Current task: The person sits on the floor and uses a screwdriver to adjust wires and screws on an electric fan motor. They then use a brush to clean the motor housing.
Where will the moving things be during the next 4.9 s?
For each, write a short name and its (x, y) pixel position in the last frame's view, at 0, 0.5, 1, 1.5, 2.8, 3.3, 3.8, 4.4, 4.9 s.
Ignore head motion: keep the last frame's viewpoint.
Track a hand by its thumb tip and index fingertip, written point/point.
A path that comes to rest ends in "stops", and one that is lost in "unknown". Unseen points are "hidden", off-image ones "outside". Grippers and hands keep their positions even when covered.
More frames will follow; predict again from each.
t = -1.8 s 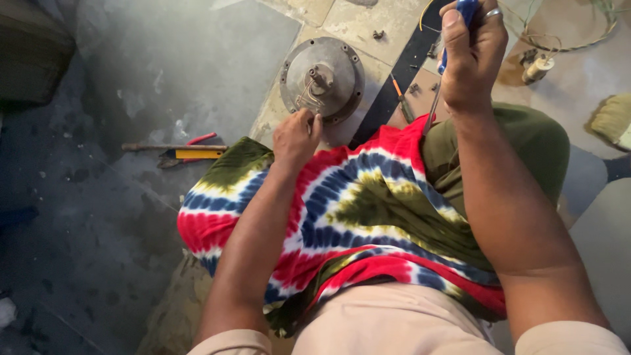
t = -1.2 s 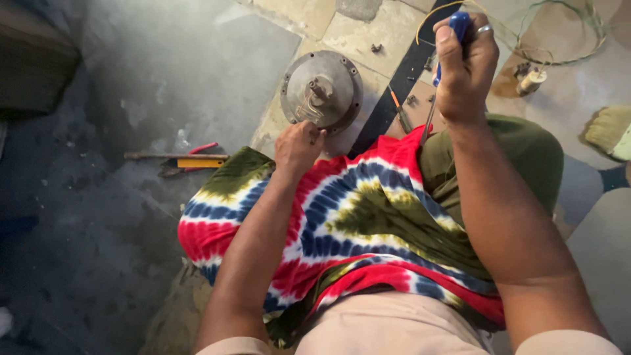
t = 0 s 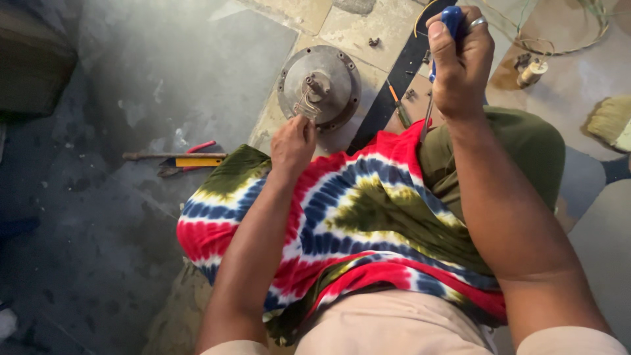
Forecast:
blue-handled flat screwdriver: (436, 67) (431, 71) (431, 74) (378, 106) (343, 91) (338, 95) (341, 96) stops
left hand: (314, 124)/(309, 127) (319, 135)/(317, 129) (318, 131)/(314, 128) (314, 136)/(320, 128) (312, 117)/(307, 112) (314, 114)/(307, 109) (315, 112)/(308, 100) (313, 107)/(311, 98) (312, 107)/(320, 92)
right hand: (438, 27)/(438, 36) (431, 31)/(431, 41) (429, 32)/(428, 44) (346, 115)/(340, 105) (316, 103)/(317, 101) (315, 104)/(316, 102) (318, 106)/(318, 102) (323, 105)/(323, 97) (325, 94)/(323, 84)

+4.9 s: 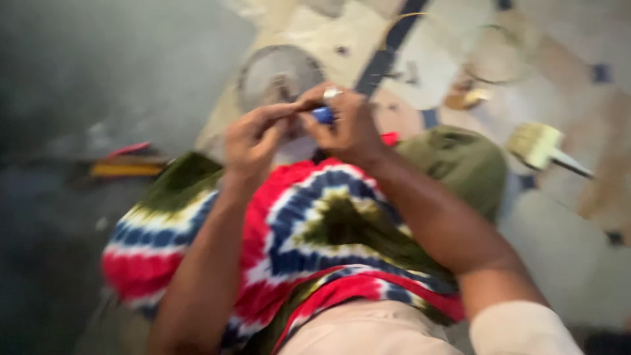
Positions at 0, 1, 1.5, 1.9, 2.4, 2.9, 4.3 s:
blue-handled flat screwdriver: (325, 116) (447, 90) (418, 38) (380, 85) (375, 90) (377, 86) (343, 107)
round gray fan motor: (282, 87) (282, 87) (282, 87) (286, 93) (291, 93) (291, 92) (296, 85)
left hand: (282, 124)/(291, 108) (249, 100)/(250, 89) (244, 95)/(240, 76) (243, 109)/(237, 90) (249, 126)/(253, 119) (269, 141)/(271, 140) (219, 95)/(215, 86)
right hand: (303, 114)/(300, 103) (414, 101)/(415, 93) (397, 51)/(408, 40) (333, 104)/(340, 81) (337, 117)/(346, 85) (338, 107)/(332, 60) (337, 103)/(341, 99)

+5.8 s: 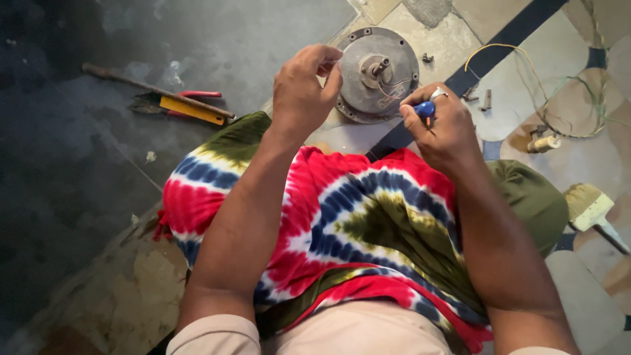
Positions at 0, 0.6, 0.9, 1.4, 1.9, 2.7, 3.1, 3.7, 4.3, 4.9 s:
blue-handled flat screwdriver: (424, 110) (418, 113) (416, 115) (413, 98) (421, 116) (418, 102) (442, 103) (449, 107) (441, 98) (440, 101)
left hand: (337, 67)/(338, 56) (410, 106)/(424, 95) (412, 120)/(436, 97) (406, 106)/(418, 85) (386, 128)/(382, 127) (390, 100)/(395, 122) (382, 91)/(388, 115) (387, 88)/(393, 111) stops
right hand: (404, 108)/(410, 105) (394, 114)/(399, 98) (405, 118)/(401, 101) (435, 83)/(432, 78) (416, 118)/(425, 117) (427, 108)/(427, 103) (434, 112)/(450, 109) (439, 118)/(458, 101) (433, 107)/(442, 97) (430, 107)/(451, 103)

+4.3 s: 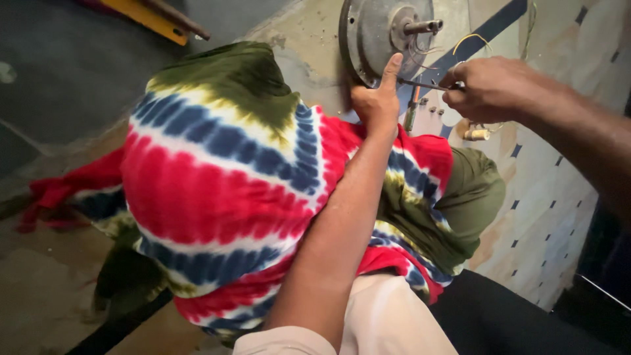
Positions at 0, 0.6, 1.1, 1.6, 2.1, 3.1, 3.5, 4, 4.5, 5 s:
round gray fan motor: (387, 35) (388, 39) (384, 39) (382, 42) (381, 44) (395, 50) (396, 56) (401, 55) (399, 55) (410, 62)
left hand: (398, 56)/(377, 76) (401, 57)/(379, 74) (401, 62)/(386, 100) (398, 59)/(380, 90) (396, 60)/(376, 95) (376, 67)/(361, 98) (367, 69)/(359, 87) (364, 70)/(360, 82) (366, 68)/(361, 82) (369, 71)/(367, 85)
right hand: (447, 98)/(445, 87) (446, 97)/(453, 97) (462, 107)/(466, 105) (442, 100)/(467, 91) (449, 95)/(463, 83) (444, 106)/(444, 104) (430, 107)/(436, 116) (414, 97)/(413, 107) (425, 108)/(424, 112) (414, 112)/(421, 116)

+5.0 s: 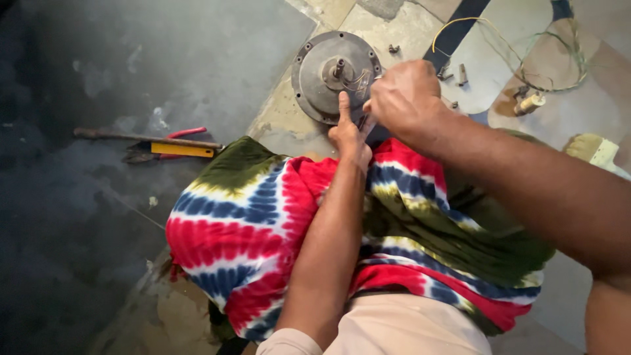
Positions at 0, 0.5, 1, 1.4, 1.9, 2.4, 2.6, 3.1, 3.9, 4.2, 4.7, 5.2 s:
blue-handled flat screwdriver: hidden (416, 88) (331, 106) (279, 94) (280, 93) (279, 90) (278, 90) (276, 91) (311, 93) (307, 108) (310, 113) (299, 107)
small metal screw: hidden hidden hidden hidden hidden hidden hidden hidden (346, 105) (340, 109) (334, 116) (334, 125)
left hand: (343, 96)/(358, 103) (346, 105)/(361, 112) (335, 104)/(348, 101) (271, 71)/(286, 90) (267, 69)/(290, 86) (265, 70)/(289, 85) (266, 70)/(290, 86) (265, 69)/(290, 85) (342, 111)/(337, 102) (339, 119)/(334, 105) (326, 118)/(329, 112) (326, 117)/(325, 117)
right hand: (378, 105)/(392, 103) (407, 100)/(425, 92) (358, 120)/(356, 115) (359, 100)/(371, 97) (352, 101)/(356, 93) (355, 100)/(358, 93) (352, 102)/(362, 97) (357, 97)/(362, 94) (358, 106)/(355, 103) (349, 110)/(347, 104) (342, 114)/(342, 114) (348, 123)/(346, 117)

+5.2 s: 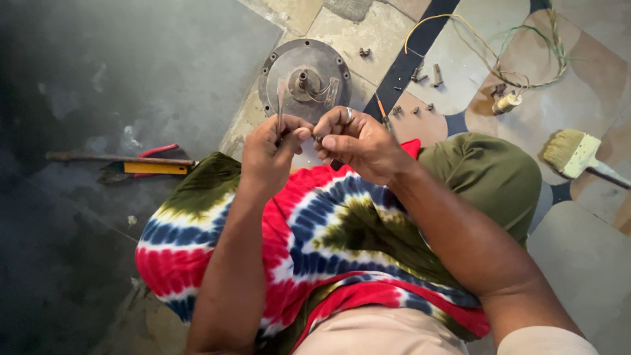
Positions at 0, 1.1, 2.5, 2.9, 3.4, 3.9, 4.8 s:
blue-handled flat screwdriver: (279, 123) (242, 111) (240, 90) (260, 90) (257, 87) (260, 94) (277, 69)
round gray fan motor: (305, 84) (305, 84) (305, 84) (314, 76) stops
left hand: (308, 132)/(307, 131) (232, 99)/(255, 98) (253, 80)/(256, 88) (268, 88)/(267, 89) (265, 84)/(264, 86) (264, 81)/(262, 90) (289, 73)/(287, 63)
right hand: (330, 137)/(327, 131) (434, 83)/(436, 80) (351, 35)/(351, 37) (360, 59)/(359, 57) (360, 61)/(354, 61) (361, 60)/(357, 58) (352, 54)/(347, 46)

